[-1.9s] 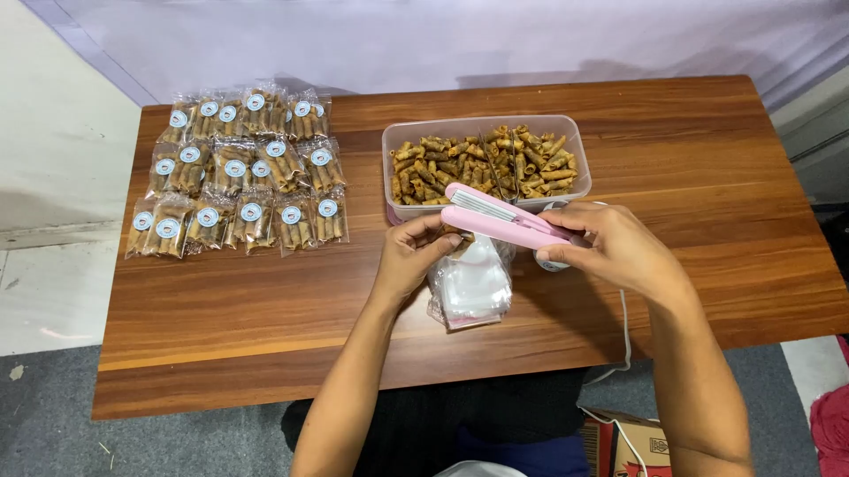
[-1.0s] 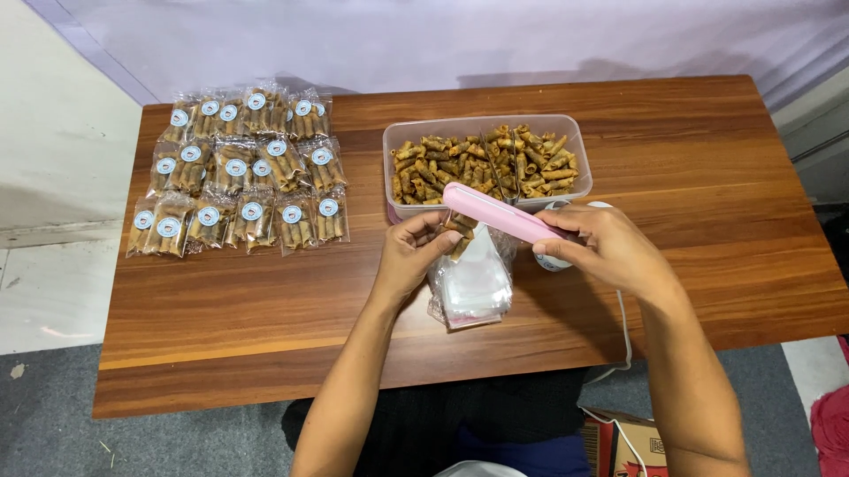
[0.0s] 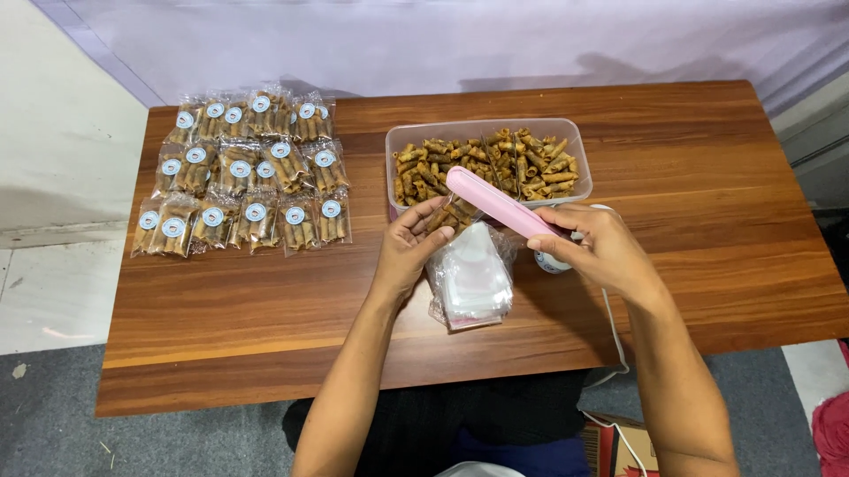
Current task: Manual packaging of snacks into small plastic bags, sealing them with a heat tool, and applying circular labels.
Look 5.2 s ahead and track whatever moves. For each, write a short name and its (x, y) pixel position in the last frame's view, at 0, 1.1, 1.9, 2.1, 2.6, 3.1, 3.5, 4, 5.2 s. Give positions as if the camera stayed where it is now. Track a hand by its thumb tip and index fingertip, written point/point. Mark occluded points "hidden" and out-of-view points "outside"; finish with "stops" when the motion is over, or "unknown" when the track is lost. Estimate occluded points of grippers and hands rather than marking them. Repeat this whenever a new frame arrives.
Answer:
pink heat sealer: (509, 212) (505, 212) (506, 210) (505, 212) (506, 214) (641, 200) (652, 208) (645, 214) (652, 218)
small clear bag of snack rolls: (454, 217) (444, 217) (450, 215) (451, 216) (451, 216) (454, 209) (455, 218) (471, 220) (474, 229)
left hand: (453, 231)/(443, 195) (446, 225)/(436, 197) (451, 225)/(444, 199) (449, 225)/(442, 201) (453, 228)/(445, 201) (452, 229)/(445, 207) (455, 233)/(449, 211) (469, 237)/(462, 212) (470, 247)/(454, 224)
right hand: (530, 241)/(524, 214) (521, 248)/(520, 212) (524, 241)/(520, 212) (524, 242)/(519, 214) (524, 246)/(520, 213) (637, 235)/(649, 217) (639, 228)/(666, 237) (628, 230)/(660, 240) (483, 257)/(493, 231)

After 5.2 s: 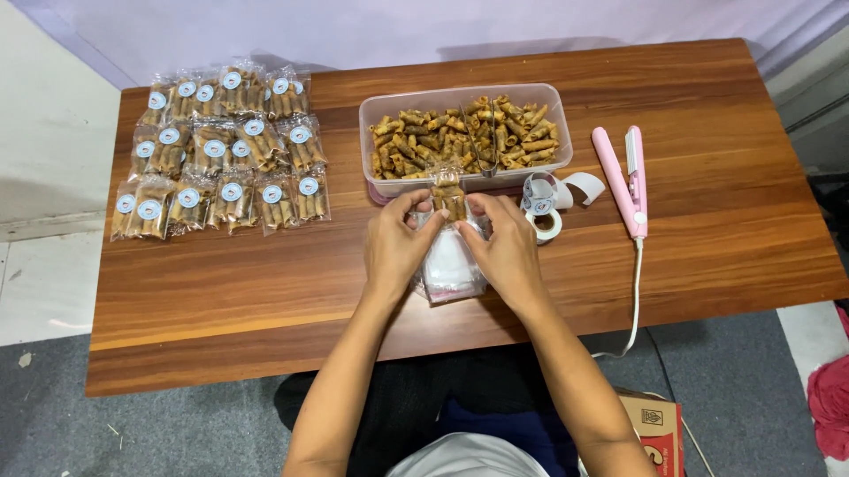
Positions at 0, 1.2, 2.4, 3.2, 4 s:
roll of round labels: (543, 217) (554, 208) (570, 208) (544, 209) (545, 223)
left hand: (445, 218)/(429, 195) (538, 242)/(555, 224) (559, 232)/(557, 220) (563, 234)/(559, 234) (548, 220)/(560, 194)
right hand: (459, 228)/(469, 201) (574, 196)/(573, 191) (591, 208)/(573, 208) (569, 219)/(559, 222) (548, 223)/(549, 209)

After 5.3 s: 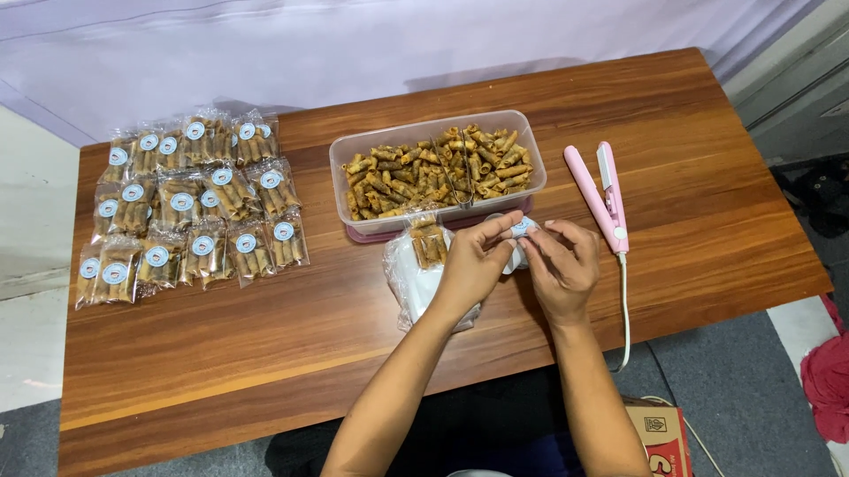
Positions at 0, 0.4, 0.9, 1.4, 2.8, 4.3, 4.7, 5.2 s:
small clear bag of snack rolls: (428, 242) (428, 242) (428, 242) (428, 242) hidden (415, 233) stops
round blue label sticker: (523, 227) (524, 227) (521, 227) (525, 230) (549, 239) (425, 229) stops
left hand: (517, 244)/(521, 211) (514, 245)/(519, 211) (513, 245)/(520, 210) (510, 244)/(516, 209) (470, 234)/(474, 214) (410, 225)/(411, 211) stops
right hand: (524, 236)/(530, 229) (526, 238)/(530, 239) (524, 238)/(522, 233) (525, 237)/(530, 230) (552, 233)/(555, 235) (438, 220)/(442, 205) (431, 222)/(449, 217) (428, 222)/(446, 220)

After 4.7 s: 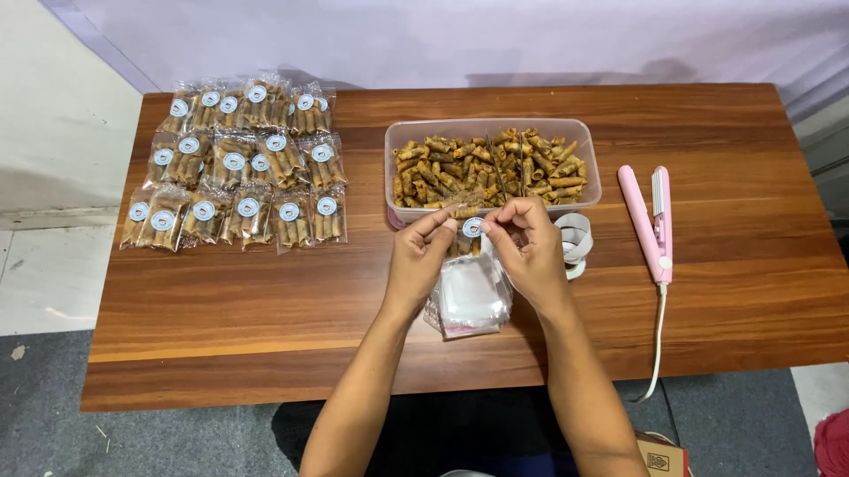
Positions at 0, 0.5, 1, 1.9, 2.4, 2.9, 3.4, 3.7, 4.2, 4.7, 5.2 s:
round blue label sticker: (472, 228) (471, 227) (470, 225) (458, 218) (469, 225) (475, 225) (475, 226) (475, 226) (472, 231) (467, 226) (465, 219)
left hand: (455, 223)/(459, 201) (457, 223)/(462, 200) (458, 225)/(462, 201) (454, 230)/(449, 204) (472, 232)/(468, 208) (478, 237)/(470, 205) (473, 233)/(464, 206) (473, 232)/(465, 206) (464, 227)/(463, 209) (460, 224)/(460, 207) (455, 226)/(444, 195)
right hand: (483, 221)/(502, 219) (480, 220)/(499, 222) (479, 220)/(499, 223) (496, 214)/(506, 207) (468, 227)/(477, 217) (475, 220)/(485, 224) (483, 214)/(478, 225) (486, 213)/(476, 225) (478, 217)/(473, 221) (474, 219)/(473, 215) (478, 219)/(485, 200)

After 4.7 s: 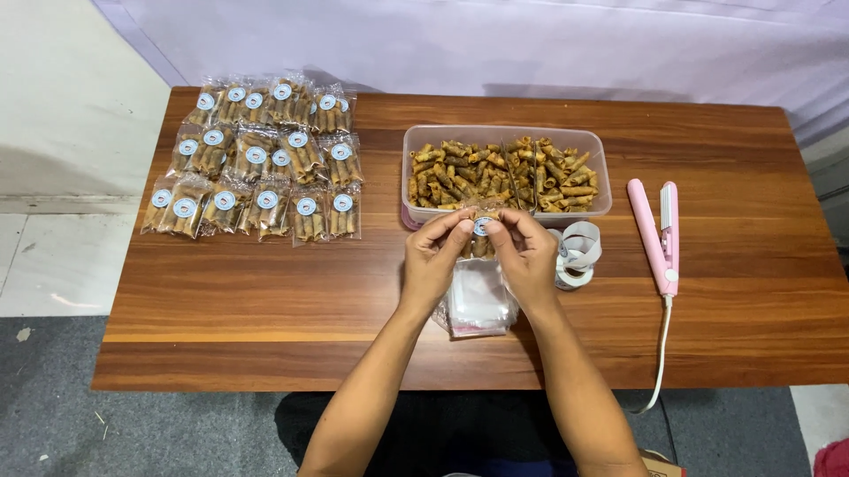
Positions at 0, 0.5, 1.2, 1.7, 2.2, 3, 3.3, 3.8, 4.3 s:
small clear bag of snack rolls: (482, 233) (481, 223) (359, 216) (307, 212) stops
round blue label sticker: (483, 227) (482, 218) (358, 207) (305, 201) stops
left hand: (475, 225)/(475, 208) (470, 227)/(461, 197) (361, 249)/(339, 209) (304, 251)/(293, 220) (315, 246)/(304, 221) (478, 314)/(484, 295) (477, 297)/(480, 295) (481, 280)/(491, 278) (479, 257)/(488, 253)
right hand: (488, 221)/(488, 217) (493, 221)/(500, 203) (361, 272)/(361, 220) (320, 246)/(309, 214) (325, 239)/(322, 215) (493, 293)/(491, 290) (493, 304)/(490, 293) (519, 296)/(522, 278) (646, 264)/(666, 243)

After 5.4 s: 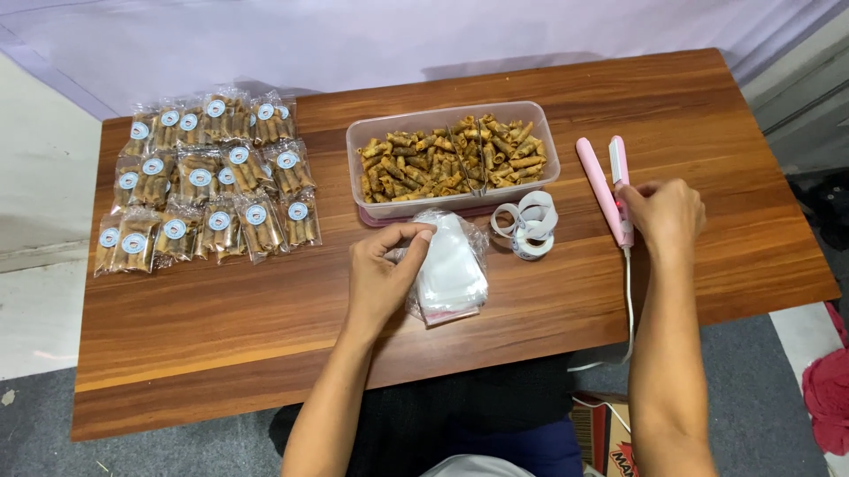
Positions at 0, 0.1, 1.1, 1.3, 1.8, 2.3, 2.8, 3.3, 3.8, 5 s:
pink heat sealer: (613, 192) (614, 192) (596, 188) stops
small empty clear plastic bag: (444, 252) (444, 251) (427, 180) (427, 183) (432, 180) (415, 167) (386, 156) stops
metal tongs: (470, 159) (470, 159) (470, 159) (470, 159) (470, 159) (470, 159) (470, 159) (503, 133) (478, 141) (523, 144)
left hand: (428, 235)/(435, 228) (428, 231)/(434, 227) (403, 184)/(402, 173) (406, 186)/(407, 182) (404, 186)/(404, 172) (377, 175)/(377, 172) (355, 170)/(356, 167) stops
right hand: (621, 186)/(632, 191) (624, 177)/(636, 184) (452, 174)/(447, 162) (450, 175)/(451, 173) (456, 166)/(455, 177) (490, 147)/(492, 147) (469, 192)/(485, 187) (520, 144)/(547, 112) (483, 149)/(502, 117) (544, 133)/(556, 117)

